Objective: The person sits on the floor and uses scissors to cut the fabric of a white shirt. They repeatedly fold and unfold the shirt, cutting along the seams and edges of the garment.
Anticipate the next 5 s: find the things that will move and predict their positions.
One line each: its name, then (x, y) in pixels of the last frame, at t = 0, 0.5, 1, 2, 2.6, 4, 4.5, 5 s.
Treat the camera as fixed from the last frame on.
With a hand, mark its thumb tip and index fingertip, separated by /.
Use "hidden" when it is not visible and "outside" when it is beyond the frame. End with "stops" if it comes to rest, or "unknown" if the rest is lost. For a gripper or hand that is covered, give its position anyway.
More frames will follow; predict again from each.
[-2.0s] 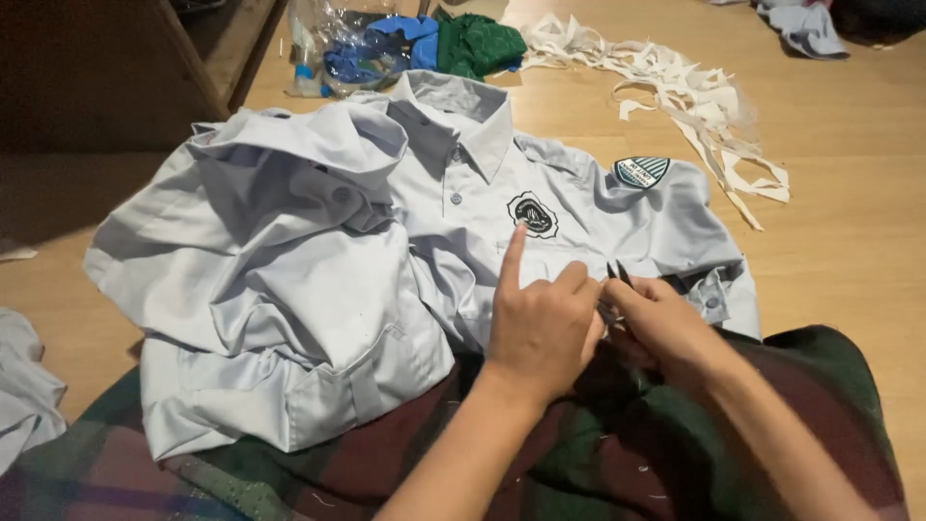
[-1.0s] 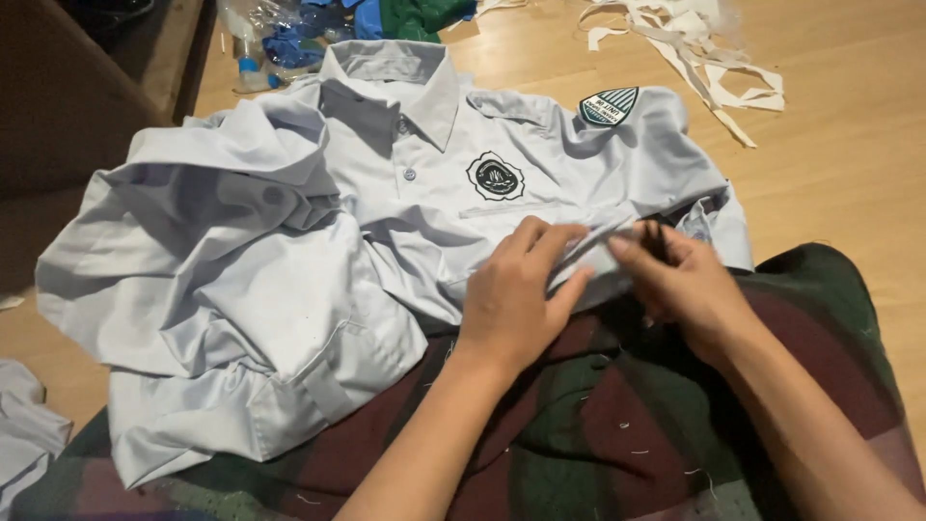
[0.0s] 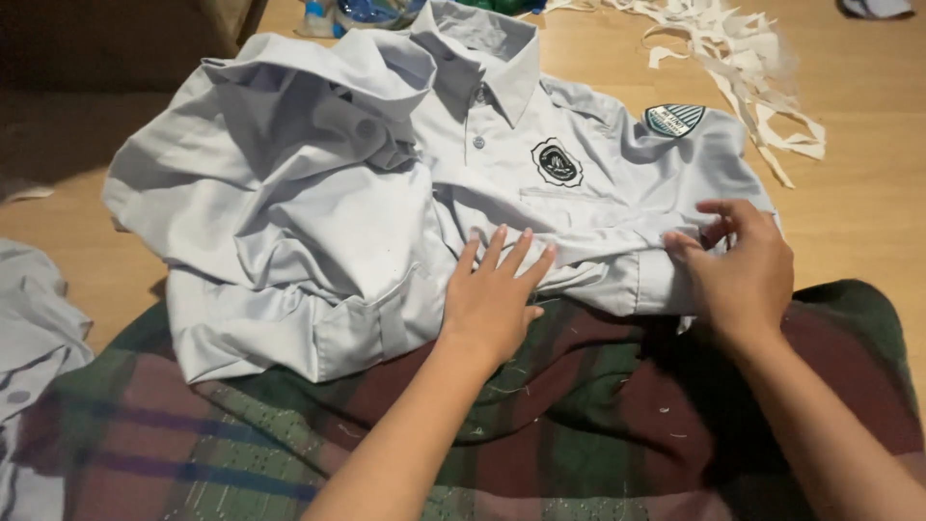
small black thread scissors: (695, 263) (668, 268) (599, 248) (527, 204) (531, 180) (600, 278) (600, 282) (607, 291)
white uniform shirt with badges: (557, 195) (542, 194) (541, 195) (546, 181) (543, 178) (558, 192) stops
left hand: (534, 310)/(548, 245) (501, 295)/(530, 258) (490, 213)/(463, 207) (486, 205)/(467, 163) (479, 181)/(472, 181) (487, 172)/(475, 182) (486, 177)/(482, 176) (526, 295)/(525, 293)
right hand: (673, 243)/(701, 214) (615, 267)/(623, 274) (557, 275)/(549, 252) (501, 211)/(500, 185) (504, 186)/(509, 205) (573, 285)/(561, 270) (573, 290)/(563, 276) (565, 300)/(568, 269)

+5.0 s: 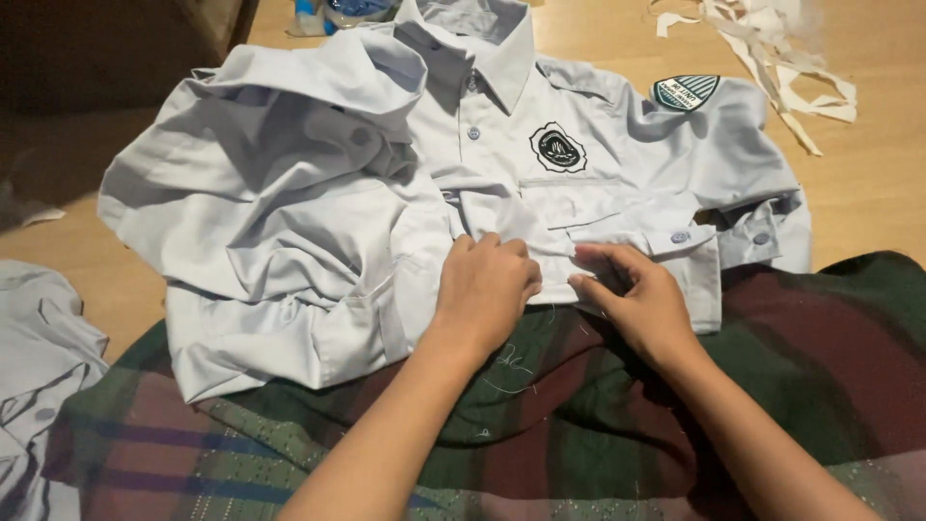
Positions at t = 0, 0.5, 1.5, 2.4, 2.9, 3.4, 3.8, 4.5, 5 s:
small black thread scissors: (615, 275) (604, 273) (603, 265) (786, 275) (766, 230) (719, 272) (708, 292) (812, 198) (545, 163)
white uniform shirt with badges: (557, 181) (549, 187) (550, 179) (541, 191) (555, 181) (567, 178) (561, 177) (556, 175) (508, 182)
left hand: (531, 283)/(530, 281) (537, 294)/(534, 270) (541, 293)/(548, 288) (558, 320)/(589, 266) (505, 273)/(534, 212) (523, 283)/(527, 227) (527, 287)/(531, 251) (554, 266)/(544, 222) (606, 310)/(591, 256)
right hand: (571, 286)/(574, 254) (571, 282)/(571, 255) (572, 269)/(569, 252) (752, 246)/(766, 230) (743, 194)/(734, 208) (816, 208)/(771, 208) (750, 241)/(758, 224) (793, 156)/(811, 177) (515, 155)/(529, 153)

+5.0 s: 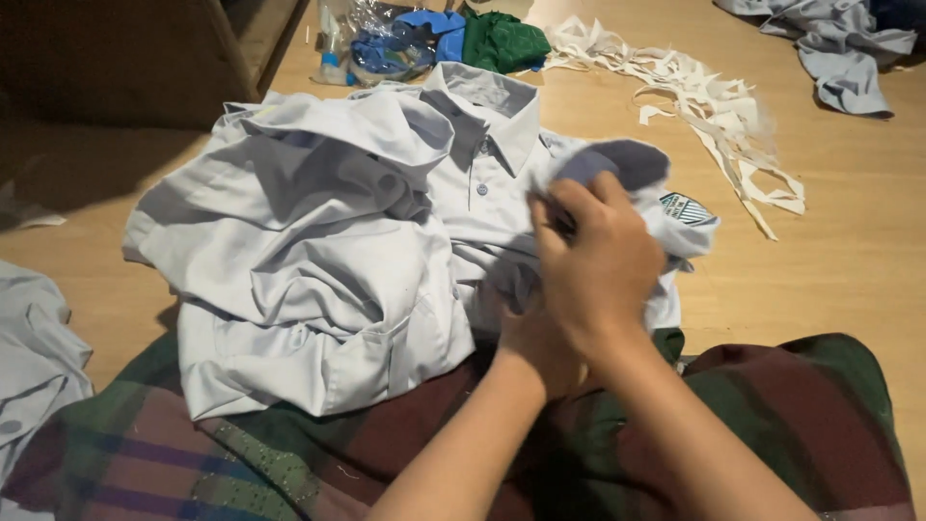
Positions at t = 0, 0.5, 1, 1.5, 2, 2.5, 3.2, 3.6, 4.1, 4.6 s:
small black thread scissors: (561, 220) (606, 256) (637, 282) (610, 286) (516, 227) (548, 272) (604, 238) (681, 333) (641, 303) (601, 272)
white uniform shirt with badges: (521, 232) (509, 222) (518, 221) (508, 225) (486, 218) (496, 211) (514, 213) (524, 224) (516, 218) (382, 176)
left hand: (599, 360)/(585, 308) (487, 268)/(468, 273) (270, 186)/(263, 208) (433, 234)/(415, 165) (397, 236)/(388, 208) (397, 237)/(392, 209) (375, 229)/(376, 221) (395, 240)/(412, 196) (557, 246)/(542, 234) (276, 215)/(264, 218)
right hand: (535, 209)/(548, 210) (548, 196)/(538, 179) (627, 286)/(632, 251) (606, 297)/(596, 245) (481, 230)/(490, 190) (551, 205)/(546, 215) (590, 235)/(593, 243) (648, 290)/(658, 318) (554, 308)/(548, 262) (577, 276)/(578, 250)

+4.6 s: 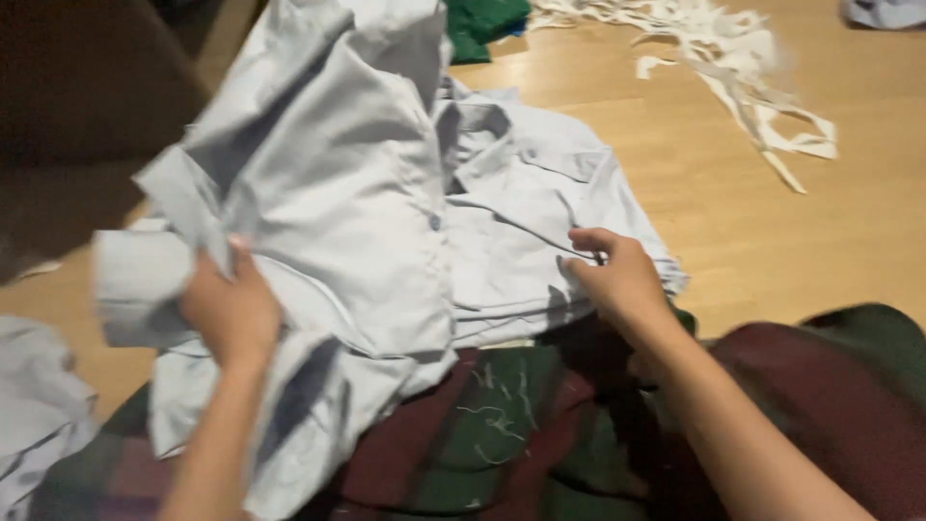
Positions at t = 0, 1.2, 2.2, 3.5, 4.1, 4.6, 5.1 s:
small black thread scissors: (598, 258) (577, 273) hidden (533, 290) (548, 296) (555, 304) (585, 305)
white uniform shirt with badges: (340, 188) (288, 211) stops
white uniform shirt with badges: (535, 232) (516, 241) (515, 261) (502, 258) (497, 257) (507, 255) (518, 254)
left hand: (237, 245)/(228, 249) (408, 301)/(413, 225) (354, 256)/(365, 230) (450, 280)/(429, 248) (373, 253)/(388, 256) (455, 281)/(444, 270) (379, 248)/(399, 246)
right hand: (570, 266)/(571, 236) (548, 266)/(557, 265) (514, 303)/(519, 272) (498, 273)/(478, 262) (522, 284)/(505, 273) (530, 290)/(507, 288) (560, 295)/(550, 290)

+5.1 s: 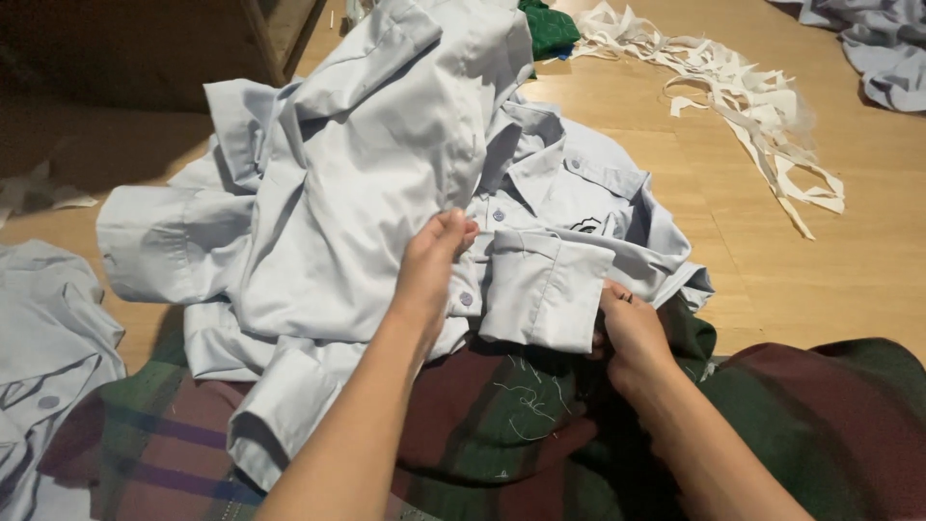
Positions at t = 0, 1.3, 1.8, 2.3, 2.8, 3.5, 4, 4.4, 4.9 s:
small black thread scissors: (624, 300) (713, 282) (760, 285) (754, 294) (748, 303) (749, 293) (608, 330) (682, 297) (575, 303)
white uniform shirt with badges: (574, 242) (571, 242) (595, 244) (592, 243) (590, 241) (609, 253) (578, 254) (562, 248) (545, 251)
left hand: (458, 215)/(472, 218) (435, 273)/(441, 216) (485, 239)/(498, 219) (522, 250)/(517, 241) (563, 288)/(562, 275) (514, 245)/(516, 236) (496, 322)/(487, 279) (470, 321)/(478, 300) (457, 323)/(464, 303)
right hand: (602, 288)/(590, 283) (694, 275)/(696, 273) (740, 274)/(733, 277) (711, 312)/(704, 294) (713, 298)/(714, 293) (724, 271)/(725, 260) (574, 335)/(574, 329) (635, 282)/(676, 253) (525, 310)/(532, 298)

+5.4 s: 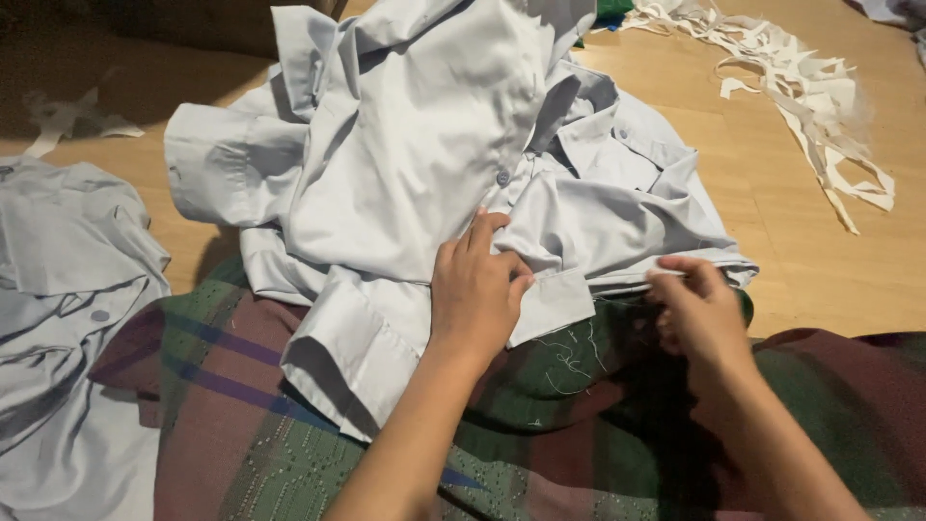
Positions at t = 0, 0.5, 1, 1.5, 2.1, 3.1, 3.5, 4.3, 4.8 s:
small black thread scissors: (603, 292) (580, 319) (588, 312) (578, 298) (607, 314) (651, 336) (688, 289) (611, 302) (675, 300)
white uniform shirt with badges: (615, 207) (614, 213) (622, 206) (637, 213) (642, 210) (637, 216) (654, 215) (649, 213) (633, 209)
left hand: (530, 281)/(522, 280) (536, 262)/(526, 268) (535, 277)/(527, 275) (557, 266)/(547, 267) (533, 216)/(507, 210) (587, 294)/(589, 275) (594, 278)/(587, 271) (596, 276)/(586, 280) (593, 297)/(559, 328)
right hand: (655, 273)/(664, 262) (568, 336)/(547, 286) (580, 332)/(564, 273) (561, 304)/(555, 267) (604, 318)/(584, 274) (620, 297)/(641, 290) (692, 278)/(702, 267) (604, 313)/(597, 291) (628, 290)/(667, 291)

